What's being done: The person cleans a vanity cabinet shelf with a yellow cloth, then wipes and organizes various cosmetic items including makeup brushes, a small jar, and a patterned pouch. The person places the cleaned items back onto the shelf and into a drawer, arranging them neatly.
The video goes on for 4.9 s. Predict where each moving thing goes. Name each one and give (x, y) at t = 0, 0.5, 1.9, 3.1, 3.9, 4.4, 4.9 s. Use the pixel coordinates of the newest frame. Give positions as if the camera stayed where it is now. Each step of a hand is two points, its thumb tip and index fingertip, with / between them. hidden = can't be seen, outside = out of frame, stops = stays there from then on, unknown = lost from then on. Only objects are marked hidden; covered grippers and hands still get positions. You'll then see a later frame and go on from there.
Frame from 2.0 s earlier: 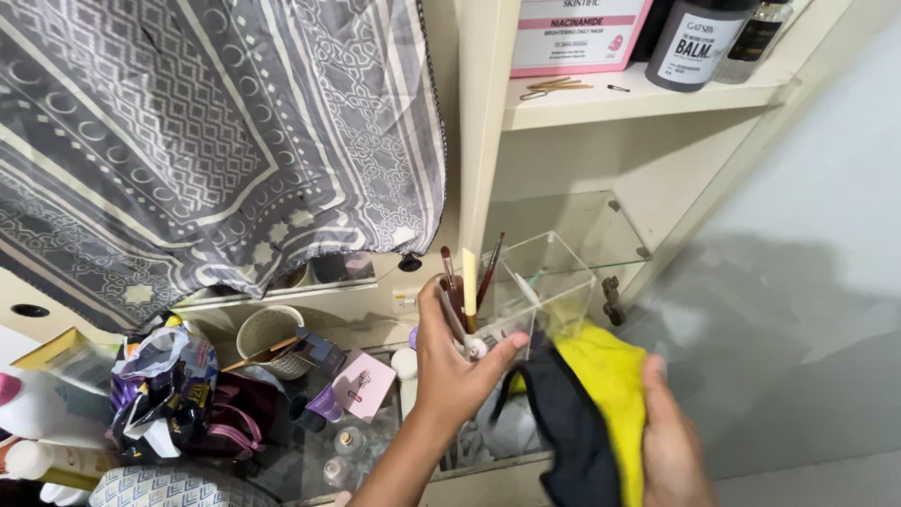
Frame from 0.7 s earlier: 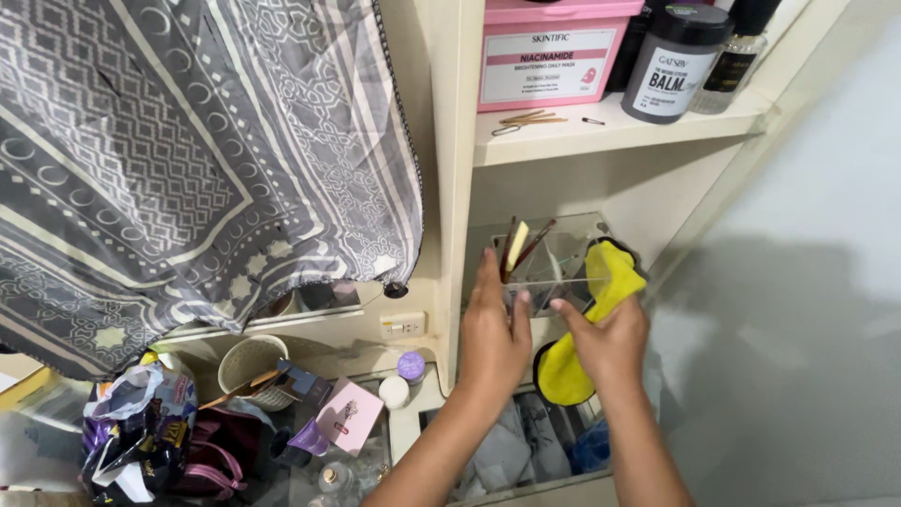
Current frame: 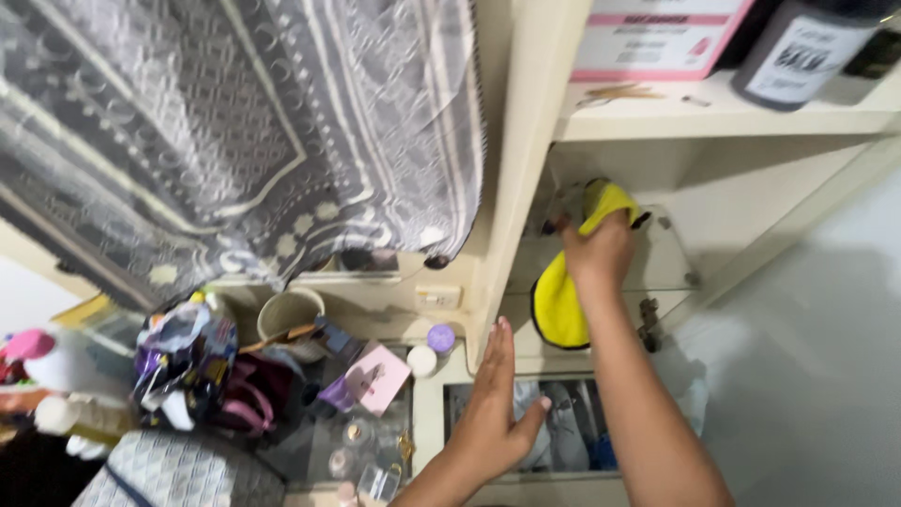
yellow and dark gray cloth: (574, 275) (581, 354) (606, 497) (610, 423) (617, 432) (616, 442) (521, 427)
clear organizer with makeup brushes: (580, 211) (561, 221) stops
flat pink card packet: (376, 377) (369, 384) (548, 386) (706, 238) (729, 233) (717, 247) (717, 247)
left hand: (542, 399)/(502, 323) (408, 387)/(379, 357) (520, 367)/(524, 347) (679, 220)/(691, 202) (709, 257)/(710, 201) (616, 346)/(631, 306) (354, 416)/(354, 387)
right hand: (558, 220)/(599, 205) (581, 316)/(604, 301) (575, 397)/(564, 386) (599, 428)/(609, 401) (607, 431)/(612, 406) (638, 451)/(622, 426) (552, 418)/(533, 393)

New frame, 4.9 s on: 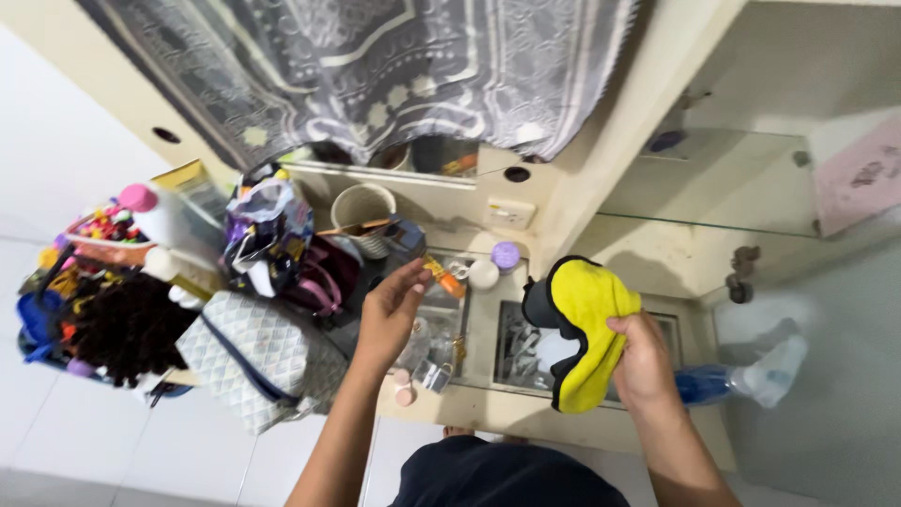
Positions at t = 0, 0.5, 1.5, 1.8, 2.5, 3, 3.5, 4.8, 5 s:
yellow and dark gray cloth: (581, 324) (558, 319) (584, 335) (600, 320) (601, 330) (626, 319) (640, 356) (671, 335) (668, 335)
small clear case with dark contents: (435, 376) (435, 376) (557, 347) (563, 337) (566, 332) (614, 293) (729, 218) (861, 135) (857, 132)
left hand: (420, 288)/(421, 263) (429, 350)/(429, 320) (580, 361)/(553, 304) (581, 347)/(576, 307) (593, 344)/(570, 307) (604, 300)/(588, 269) (708, 228)/(692, 183) (822, 157)/(826, 128) (820, 149)/(814, 122)
right hand: (617, 320)/(600, 295) (590, 308)/(574, 290) (575, 312)/(571, 298) (584, 318)/(586, 296) (604, 313)/(601, 302) (644, 303)/(637, 276) (670, 323)/(655, 313) (685, 332)/(669, 319) (681, 333)/(666, 320)

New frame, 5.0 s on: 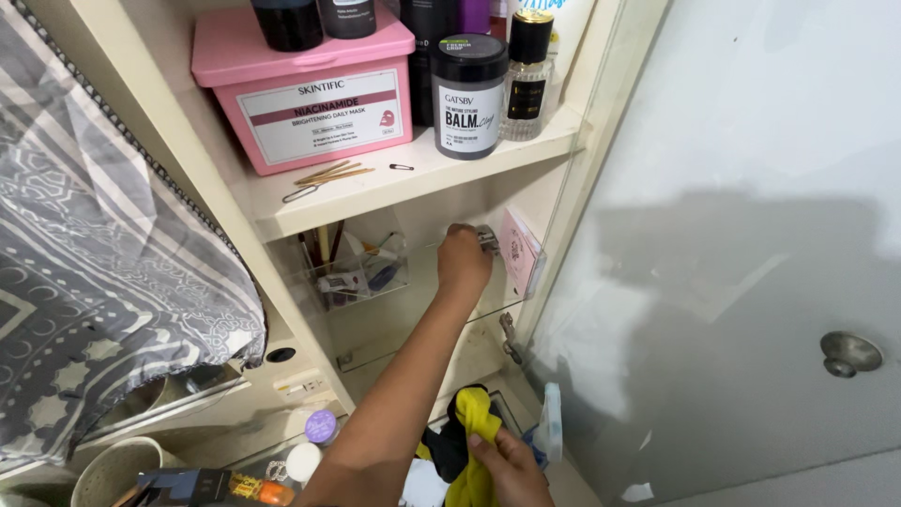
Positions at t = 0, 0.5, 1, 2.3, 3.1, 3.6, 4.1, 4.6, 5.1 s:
yellow and dark gray cloth: (469, 442) (468, 446) (466, 448) (443, 481) (372, 500) (387, 501) outside outside outside
small white jar: (304, 462) (304, 462) (304, 462) (307, 461) outside outside (406, 498) (404, 495) (421, 455)
left hand: (486, 252)/(473, 236) (488, 245)/(471, 233) (492, 246)/(476, 233) (311, 472)/(290, 448) outside/(370, 479) outside/(355, 475) outside/(385, 483) outside/(384, 484) (410, 502)/(387, 470)
right hand: (475, 436)/(464, 427) (473, 438)/(463, 431) (471, 441)/(461, 432) (485, 448)/(463, 439) outside/(370, 477) (376, 473)/(384, 471) (402, 465)/(406, 462) (396, 445)/(399, 450) (433, 429)/(415, 427)

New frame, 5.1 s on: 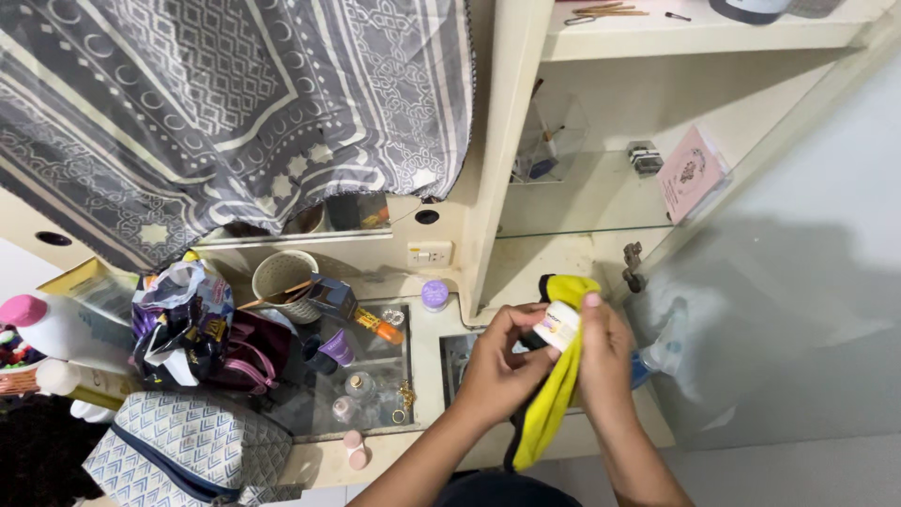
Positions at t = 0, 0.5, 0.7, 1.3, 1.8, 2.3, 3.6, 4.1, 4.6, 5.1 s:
yellow and dark gray cloth: (553, 373) (555, 371) (555, 354) (548, 346) (577, 360) (649, 300) (573, 326) (570, 317) (526, 339) (466, 393)
small white jar: (558, 325) (549, 324) (549, 313) (546, 328) (551, 287) (605, 248) (635, 137) (618, 155) stops
left hand: (557, 353)/(541, 321) (547, 335)/(536, 297) (544, 327)/(536, 293) (564, 350)/(549, 306) (573, 307)/(546, 255) (616, 259)/(608, 234) (631, 156)/(643, 120) (562, 285)/(559, 273) (481, 321)/(477, 313) (365, 315)/(366, 320)
right hand: (592, 300)/(565, 298) (571, 302)/(556, 293) (576, 301)/(562, 295) (588, 272)/(539, 266) (599, 298)/(576, 296) (678, 290)/(671, 262) (608, 291)/(586, 295) (597, 286)/(585, 285) (558, 293)/(565, 296) (456, 354)/(454, 344)

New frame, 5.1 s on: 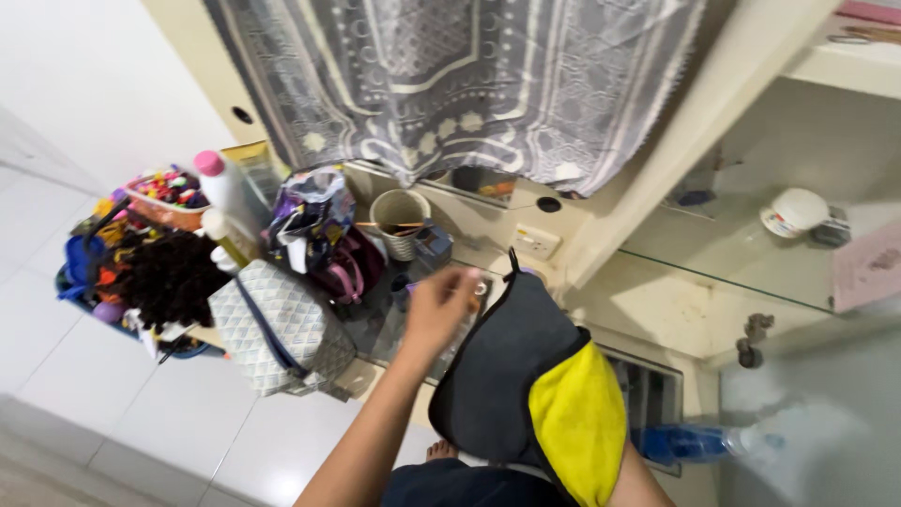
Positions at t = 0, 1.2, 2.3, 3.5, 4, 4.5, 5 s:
yellow and dark gray cloth: (538, 387) (251, 431) outside outside outside outside outside
blue and white patterned pouch: (279, 331) (243, 360) outside outside outside outside outside
left hand: (473, 278)/(471, 283) (245, 394)/(230, 352) outside outside/(484, 506) outside/(462, 481) outside outside/(438, 470)
right hand: (542, 348)/(542, 338) (274, 398)/(250, 327) outside/(563, 505) outside outside outside outside

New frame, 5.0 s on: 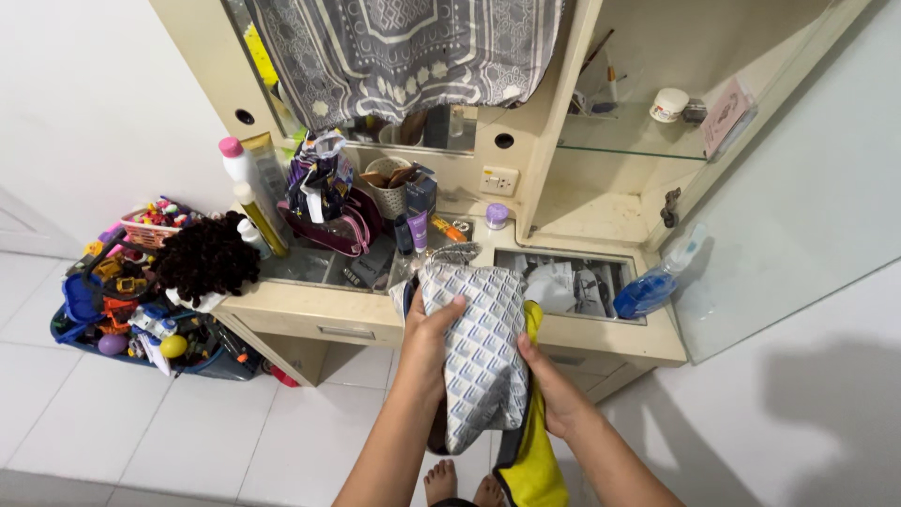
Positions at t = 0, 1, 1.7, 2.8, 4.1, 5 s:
yellow and dark gray cloth: (532, 430) (549, 340) (531, 379) (588, 404) (558, 324) (529, 348)
blue and white patterned pouch: (479, 349) (494, 350) (443, 341) (507, 327) (533, 263) (470, 238)
left hand: (468, 303)/(461, 279) (502, 328)/(506, 325) (510, 299)/(500, 325) (400, 369)/(421, 308) (470, 309)/(469, 277) (441, 296)/(447, 272)
right hand: (523, 333)/(495, 332) (544, 343)/(528, 322) (513, 339)/(522, 311) (596, 274)/(576, 266) (447, 342)/(430, 315) (599, 284)/(536, 258)

